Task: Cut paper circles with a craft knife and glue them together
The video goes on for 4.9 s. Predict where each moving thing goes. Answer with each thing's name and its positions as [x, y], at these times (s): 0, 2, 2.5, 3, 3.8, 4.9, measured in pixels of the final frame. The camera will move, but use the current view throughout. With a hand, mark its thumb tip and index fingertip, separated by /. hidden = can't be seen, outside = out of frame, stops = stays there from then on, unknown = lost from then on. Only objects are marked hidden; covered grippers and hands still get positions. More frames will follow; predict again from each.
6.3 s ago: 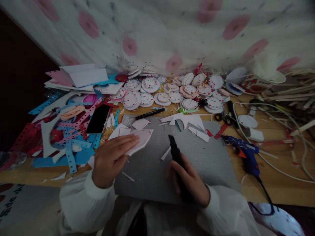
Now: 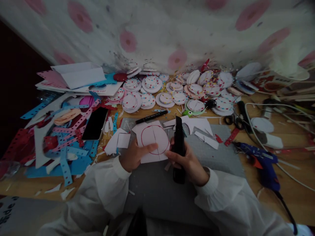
black craft knife: [179, 149] [174, 153] [176, 151] [191, 135] [186, 145] [188, 149]
white paper piece with red circle outline: [153, 140] hidden [150, 141] [148, 140] [156, 137] [160, 143]
right hand: [166, 152]/[173, 145] [168, 159]/[171, 150] [168, 158]/[172, 148] [186, 133]/[186, 137] [173, 139]/[175, 144] [173, 152]/[174, 157]

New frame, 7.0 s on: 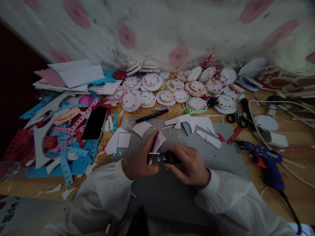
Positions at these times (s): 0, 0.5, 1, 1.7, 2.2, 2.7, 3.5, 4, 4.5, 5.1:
black craft knife: [171, 157] [173, 157] [174, 155] [172, 151] [174, 148] [183, 146] [191, 139] [174, 158] [172, 159] [171, 159]
right hand: [165, 165]/[166, 156] [166, 165]/[167, 154] [165, 163]/[166, 153] [165, 157]/[169, 151] [167, 152]/[171, 151] [180, 143]/[178, 152] [182, 136]/[180, 130] [165, 164]/[169, 160] [163, 165]/[171, 162] [163, 166]/[170, 162]

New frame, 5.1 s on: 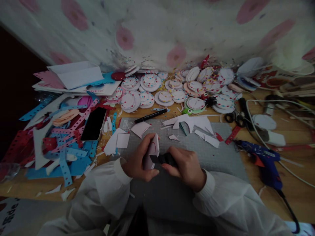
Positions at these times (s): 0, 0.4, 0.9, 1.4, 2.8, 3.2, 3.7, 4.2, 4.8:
black craft knife: [169, 159] [169, 159] [172, 151] [180, 150] stops
white paper piece with red circle outline: [152, 151] [151, 152] [152, 144] [156, 148] [158, 150] [159, 152] [158, 150] [159, 153] [159, 153]
left hand: [158, 172]/[159, 138] [158, 173]/[158, 138] [159, 153]/[150, 129] [164, 160]/[156, 131] [165, 162]/[159, 133] [166, 165]/[160, 135] [166, 163]/[159, 133] [166, 166]/[161, 136] [166, 168]/[161, 135]
right hand: [160, 166]/[169, 162] [159, 166]/[169, 161] [163, 152]/[173, 157] [163, 149]/[164, 148] [166, 150]/[168, 152] [167, 152]/[170, 153] [165, 149]/[168, 151] [167, 153]/[170, 154] [163, 152]/[169, 153]

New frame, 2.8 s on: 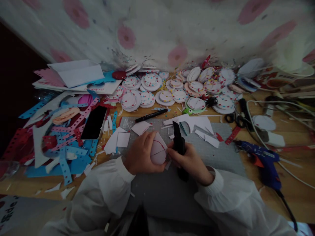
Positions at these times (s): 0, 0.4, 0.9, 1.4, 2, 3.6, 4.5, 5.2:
black craft knife: [180, 150] [180, 152] [180, 151] [180, 152] [180, 151] [182, 151] [168, 160] [169, 158]
right hand: [166, 149]/[168, 151] [167, 152]/[171, 152] [166, 149]/[169, 151] [168, 152]/[171, 153] [164, 151]/[169, 152] [181, 141]/[173, 146] [163, 169]/[161, 154] [164, 164]/[162, 150]

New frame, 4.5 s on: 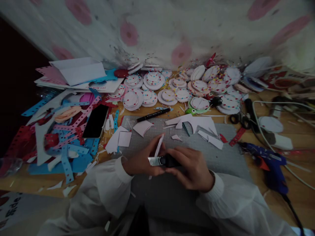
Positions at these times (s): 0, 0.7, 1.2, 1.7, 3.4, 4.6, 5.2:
black craft knife: [171, 161] [172, 159] [175, 154] [196, 146] [191, 148] [179, 150] [179, 147]
white paper piece with red circle outline: [158, 148] [157, 149] [157, 150] hidden [159, 145] [155, 144] [149, 139]
right hand: [166, 170]/[164, 155] [167, 165]/[165, 151] [167, 163]/[165, 150] [188, 132]/[179, 139] [177, 141]/[176, 138] [172, 147]/[171, 141] [173, 149]/[180, 125]

